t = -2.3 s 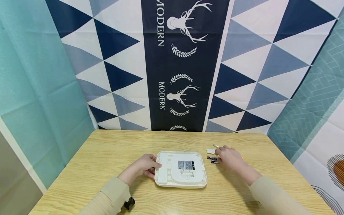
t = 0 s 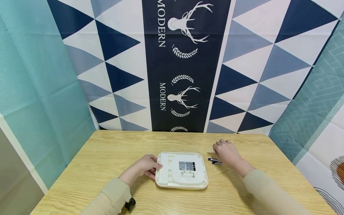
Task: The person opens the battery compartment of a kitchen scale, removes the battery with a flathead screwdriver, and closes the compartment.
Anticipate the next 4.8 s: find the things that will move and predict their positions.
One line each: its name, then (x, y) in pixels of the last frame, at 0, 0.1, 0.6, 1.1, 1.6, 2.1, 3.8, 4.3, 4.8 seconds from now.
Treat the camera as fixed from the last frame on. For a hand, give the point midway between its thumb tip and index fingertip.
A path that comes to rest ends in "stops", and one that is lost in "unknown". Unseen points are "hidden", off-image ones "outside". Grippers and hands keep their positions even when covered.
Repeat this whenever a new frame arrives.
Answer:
right hand: (222, 151) (222, 150) (220, 149) (217, 149) (212, 153) (206, 160) (195, 174) (195, 179) (194, 180)

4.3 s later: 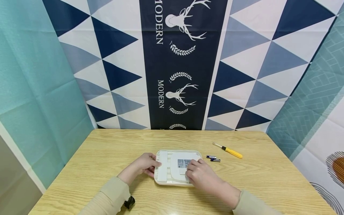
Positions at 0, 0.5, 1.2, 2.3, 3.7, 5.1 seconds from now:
yellow and white kitchen scale: (180, 168) (180, 168) (180, 169) (181, 168) (182, 159) (181, 148)
white battery compartment cover: (186, 173) (186, 173) (186, 173) (186, 173) (186, 159) hidden
left hand: (166, 163) (165, 163) (162, 164) (167, 168) (165, 159) (161, 141)
right hand: (193, 176) (193, 177) (207, 165) (206, 168) (209, 159) (214, 148)

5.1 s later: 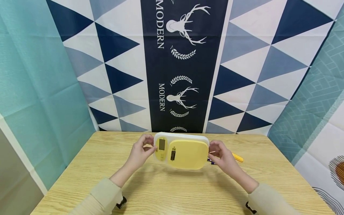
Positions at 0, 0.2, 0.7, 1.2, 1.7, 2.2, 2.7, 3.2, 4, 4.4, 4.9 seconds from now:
yellow and white kitchen scale: (181, 150) (181, 151) (181, 155) (180, 160) (180, 168) stops
left hand: (161, 144) (161, 144) (162, 147) (162, 153) (163, 160) (164, 163) (163, 165) (164, 164) (165, 157) stops
right hand: (214, 150) (214, 149) (212, 149) (210, 154) (209, 162) (208, 165) (209, 165) (210, 166) (212, 181) (212, 184) (213, 182)

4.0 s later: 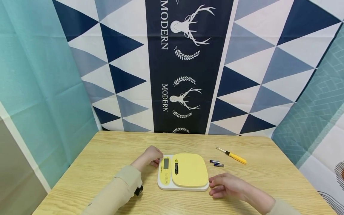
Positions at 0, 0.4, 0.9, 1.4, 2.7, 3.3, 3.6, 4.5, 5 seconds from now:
left hand: (168, 158) (166, 159) (167, 157) (166, 157) (167, 164) (167, 169) (168, 174) (171, 188) (174, 191)
right hand: (215, 183) (215, 186) (215, 184) (216, 177) (217, 162) (215, 157) (213, 155) (205, 150) (203, 152)

